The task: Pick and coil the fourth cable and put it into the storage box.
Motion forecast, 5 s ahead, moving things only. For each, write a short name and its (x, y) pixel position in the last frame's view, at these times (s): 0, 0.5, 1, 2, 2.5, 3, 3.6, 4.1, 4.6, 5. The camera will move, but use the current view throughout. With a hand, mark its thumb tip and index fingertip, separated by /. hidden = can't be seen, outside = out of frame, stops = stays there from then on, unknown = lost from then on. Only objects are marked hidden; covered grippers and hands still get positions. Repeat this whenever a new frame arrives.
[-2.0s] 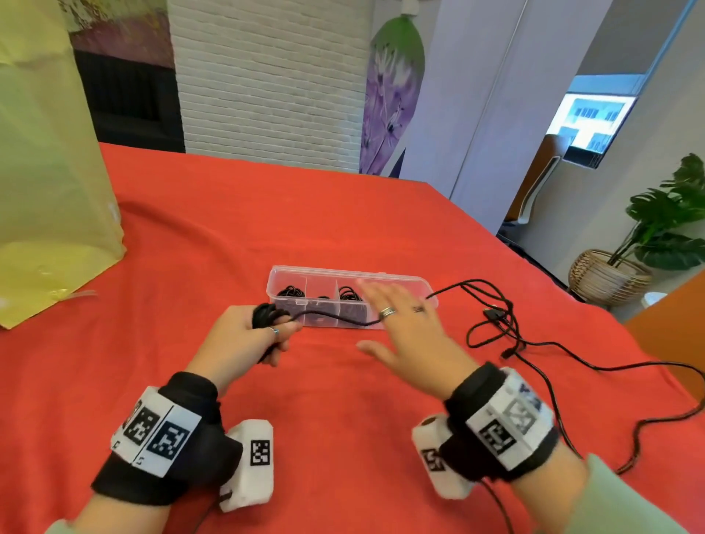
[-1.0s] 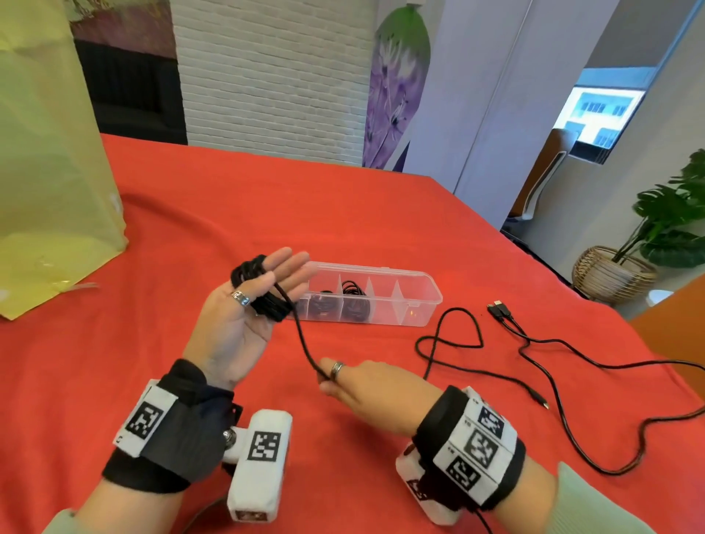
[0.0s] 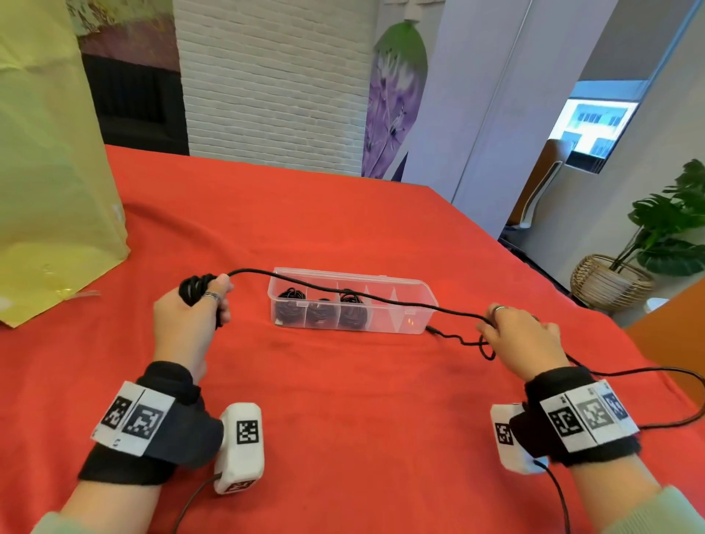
long black cable: (201, 290) (146, 291) (185, 292) (276, 308) (286, 307) (299, 352) (229, 298) (225, 306) (219, 310) (219, 307)
left hand: (221, 275)/(228, 286) (170, 270)/(178, 280) (207, 276)/(216, 284) (292, 313)/(316, 292) (307, 302)/(324, 299) (328, 341)/(322, 375) (226, 257)/(241, 289) (220, 267)/(236, 289) (213, 270)/(228, 289) (211, 268)/(229, 289)
right hand: (480, 320)/(485, 327) (544, 342)/(530, 327) (450, 297)/(444, 263) (329, 301)/(330, 321) (305, 364)/(326, 376) (328, 313)/(349, 321) (370, 334)/(395, 353) (396, 282)/(394, 286) (356, 346)/(358, 298) (372, 334)/(388, 358)

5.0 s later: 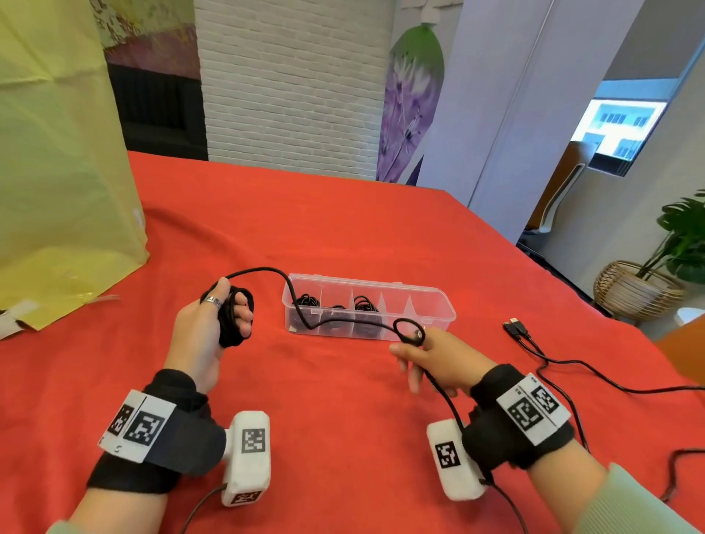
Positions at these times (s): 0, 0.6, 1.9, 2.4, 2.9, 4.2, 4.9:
long black cable: (233, 315) (253, 326) (260, 333) (252, 327) (302, 344) (327, 257) (377, 333)
left hand: (226, 275)/(243, 297) (257, 286)/(272, 312) (263, 291)/(274, 320) (251, 288)/(262, 314) (312, 313)/(319, 343) (342, 266)/(360, 266) (400, 370)/(417, 341)
right hand: (388, 345)/(404, 370) (379, 334)/(390, 359) (397, 316)/(387, 322) (436, 325)/(438, 347) (325, 344)/(334, 294) (422, 332)/(404, 322) (414, 269)/(406, 269)

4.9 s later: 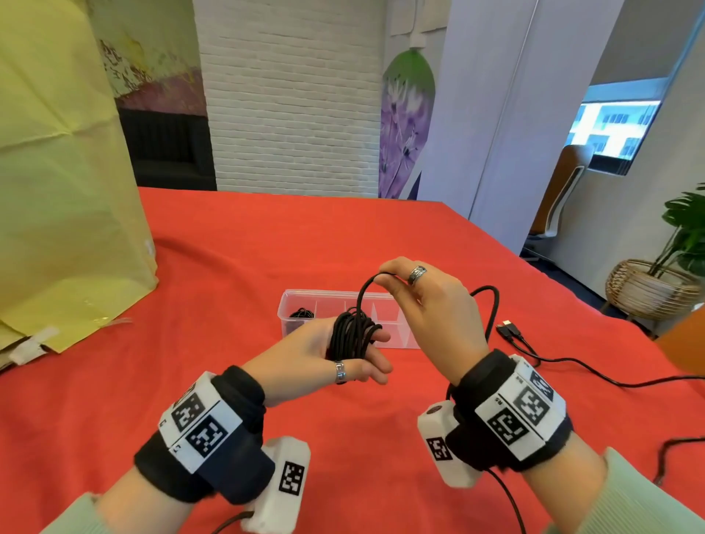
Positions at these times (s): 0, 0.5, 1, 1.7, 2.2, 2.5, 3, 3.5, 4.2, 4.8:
long black cable: (352, 334) (331, 295) (294, 262) (320, 312) (333, 324) (340, 349) (335, 360) (342, 360) (370, 352) (359, 365)
left hand: (375, 366)/(390, 340) (356, 306)/(371, 269) (314, 269)/(324, 237) (338, 307)/(356, 304) (353, 330)/(361, 328) (359, 350)/(365, 355) (348, 346)/(354, 351) (344, 352)/(351, 336) (311, 309)/(300, 344) (357, 356)/(340, 354)
right hand: (380, 274)/(377, 275) (348, 364)/(348, 370) (344, 428)/(343, 436) (369, 345)/(359, 361) (340, 383)/(352, 388) (357, 324)/(379, 333) (348, 333)/(355, 346) (340, 335)/(366, 343) (362, 328)/(395, 334) (351, 341)/(378, 345)

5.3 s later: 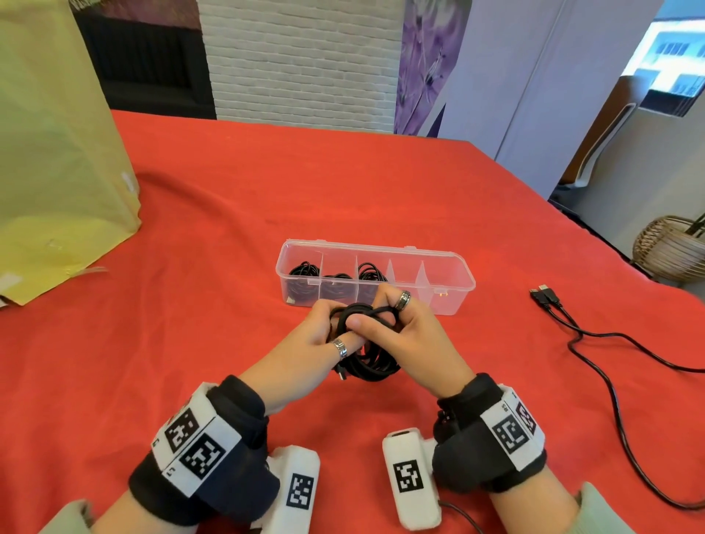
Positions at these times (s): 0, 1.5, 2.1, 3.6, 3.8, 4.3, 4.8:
long black cable: (366, 345) (343, 332) (329, 330) (301, 306) (298, 305) (290, 305) (285, 299)
left hand: (368, 330)/(360, 314) (340, 305)/(347, 292) (324, 297)/(339, 286) (324, 328)/(343, 277) (326, 338)/(342, 277) (312, 319)/(329, 277) (310, 303)/(320, 267)
right hand: (351, 319)/(385, 329) (349, 305)/(335, 307) (326, 315)/(322, 296) (331, 305)/(345, 303) (333, 304)/(344, 303) (312, 323)/(326, 329) (312, 320)/(319, 327)

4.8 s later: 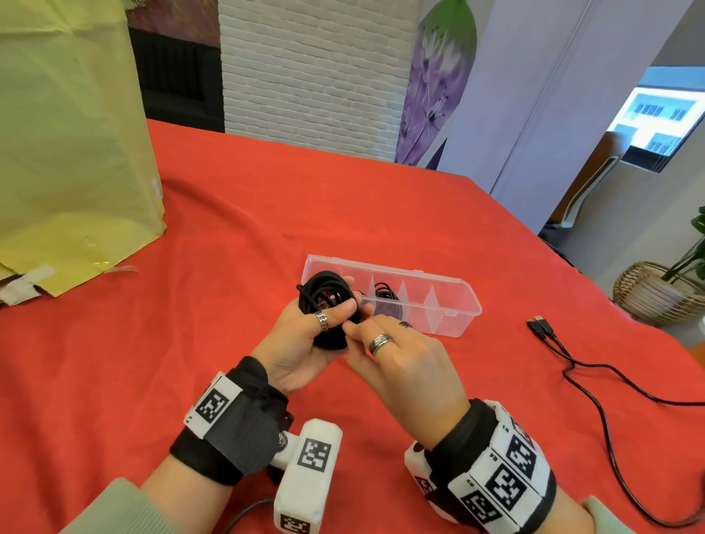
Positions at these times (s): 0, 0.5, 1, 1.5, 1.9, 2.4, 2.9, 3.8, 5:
long black cable: (328, 308) (327, 309) (346, 326) (345, 339) (381, 337) (439, 330) (473, 288) (424, 312) (430, 304)
left hand: (360, 312)/(356, 282) (360, 314)/(353, 286) (377, 347)/(379, 323) (379, 362)/(382, 345) (398, 369)/(398, 335) (430, 377)/(444, 371) (465, 318)/(451, 302) (391, 304)/(405, 300) (384, 300)/(424, 298)
right hand: (352, 329)/(354, 336) (338, 360)/(341, 362) (330, 315)/(325, 297) (333, 313)/(339, 316) (354, 305)/(372, 320) (402, 320)/(421, 324) (450, 259)/(459, 266) (405, 291)/(410, 292) (425, 284)/(415, 283)

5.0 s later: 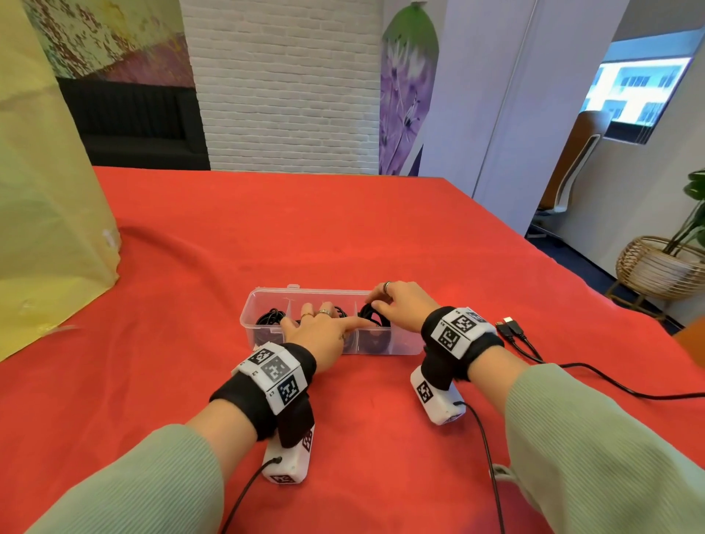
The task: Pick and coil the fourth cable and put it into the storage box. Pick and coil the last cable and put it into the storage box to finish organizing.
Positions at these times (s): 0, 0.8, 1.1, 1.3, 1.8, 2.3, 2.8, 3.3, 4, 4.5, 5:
shorter black cable: (628, 391) (628, 391) (628, 391) (628, 391) (628, 391) outside (678, 364) (248, 413) (258, 348) (245, 404) (289, 400)
left hand: (329, 327)/(373, 318) (343, 329)/(377, 327) (342, 329)/(376, 324) (345, 322)/(358, 325) (344, 322)/(355, 326) (355, 316)/(362, 316) (344, 321)/(359, 365) (247, 290)/(279, 273) (268, 321)/(293, 327) (282, 339)/(300, 341) (247, 309)/(264, 343)
right hand: (375, 302)/(367, 302) (380, 307)/(379, 307) (382, 308)/(375, 308) (383, 309)/(374, 309) (492, 308)/(505, 300) (551, 329)/(540, 318) (368, 328)/(355, 330) (279, 433)/(298, 419) (308, 359)/(297, 367) (279, 403)/(314, 406) (374, 369)/(375, 336)

